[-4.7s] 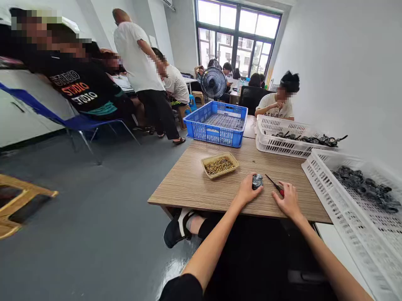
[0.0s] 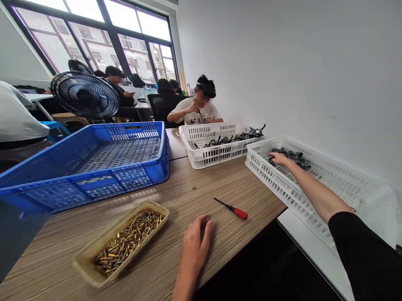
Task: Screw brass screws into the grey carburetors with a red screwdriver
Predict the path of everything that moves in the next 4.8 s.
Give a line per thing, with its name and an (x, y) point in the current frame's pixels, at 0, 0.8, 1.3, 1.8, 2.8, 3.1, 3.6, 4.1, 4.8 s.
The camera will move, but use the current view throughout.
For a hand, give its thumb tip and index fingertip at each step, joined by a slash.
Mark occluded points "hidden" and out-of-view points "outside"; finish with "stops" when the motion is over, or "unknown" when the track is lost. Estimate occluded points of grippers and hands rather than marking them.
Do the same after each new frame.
red-handled screwdriver: (234, 210) (234, 210) (234, 210) (234, 210) (234, 210) hidden hidden hidden (237, 198)
grey carburetor: hidden hidden (272, 162) (275, 158) (226, 188) (222, 205) (220, 210) stops
left hand: (210, 221)/(210, 217) (211, 222)/(209, 218) (210, 222)/(210, 218) (210, 220)/(211, 218) (216, 222)/(211, 216) (218, 222)/(209, 213) (219, 222)/(210, 213) (217, 225)/(211, 215) (222, 224)/(212, 213)
right hand: (270, 160)/(268, 157) (271, 163)/(271, 159) (272, 165)/(273, 160) (277, 159)/(276, 156) (232, 191)/(224, 186) (227, 209)/(218, 204) (226, 219)/(219, 212) (227, 225)/(227, 211) (243, 204)/(242, 197)

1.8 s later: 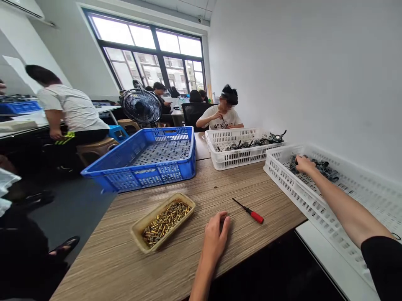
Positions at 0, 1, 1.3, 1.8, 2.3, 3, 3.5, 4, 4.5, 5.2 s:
red-handled screwdriver: (251, 212) (251, 212) hidden hidden hidden (253, 200) stops
grey carburetor: (295, 165) (243, 191) (238, 207) (235, 212) (237, 212) (235, 212) (232, 210) stops
left hand: (228, 217)/(229, 215) (233, 220)/(229, 214) (235, 220)/(228, 211) (236, 220)/(228, 211) (234, 223)/(229, 212) (238, 223)/(230, 211) (227, 220)/(226, 207) (221, 218)/(225, 206) stops
right hand: (296, 166)/(296, 163) (249, 192)/(242, 187) (244, 209)/(235, 203) (243, 219)/(237, 210) (244, 224)/(243, 211) (259, 207)/(258, 200) stops

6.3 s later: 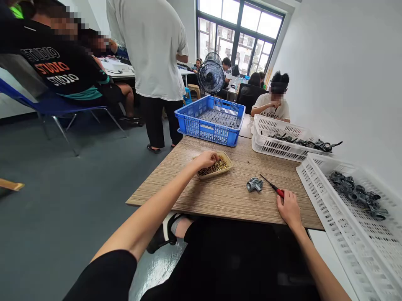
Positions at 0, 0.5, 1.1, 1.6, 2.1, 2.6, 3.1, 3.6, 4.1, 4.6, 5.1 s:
left hand: (213, 162)/(218, 161) (219, 168)/(221, 168) (213, 161)/(214, 160) (202, 169)/(206, 170) stops

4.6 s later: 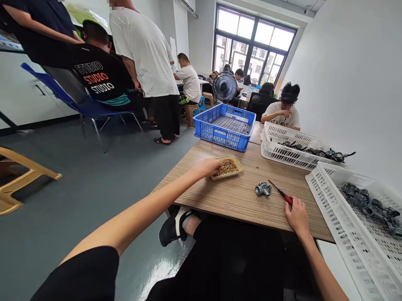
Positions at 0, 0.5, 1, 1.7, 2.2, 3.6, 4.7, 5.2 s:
red-handled screwdriver: (283, 194) (283, 194) (282, 194) (283, 195) (283, 195) (292, 203) (289, 210) (293, 209)
right hand: (287, 202)/(288, 198) (287, 202)/(288, 198) (287, 202)/(287, 198) (287, 202)/(286, 198) (287, 202)/(286, 198) (297, 208)/(295, 207) (296, 217)/(293, 213) (301, 218)/(297, 210)

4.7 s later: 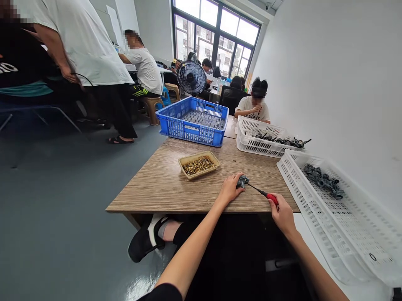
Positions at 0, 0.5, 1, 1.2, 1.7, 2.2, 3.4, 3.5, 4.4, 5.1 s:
grey carburetor: (242, 181) (243, 182) (244, 182) (244, 182) (244, 183) (243, 182) (233, 181) stops
left hand: (243, 188)/(243, 174) (243, 189)/(244, 175) (243, 189)/(245, 175) (243, 189)/(245, 175) (244, 189)/(247, 176) (243, 186)/(245, 175) (236, 184)/(233, 178) (236, 184)/(233, 178) (237, 184)/(236, 177) (236, 183)/(235, 175)
right hand: (270, 198)/(268, 195) (274, 198)/(271, 192) (275, 197)/(271, 191) (275, 197)/(271, 190) (273, 196)/(268, 189) (272, 193)/(272, 191) (266, 201)/(264, 197) (266, 201)/(263, 198) (266, 203)/(260, 196) (263, 203)/(263, 198)

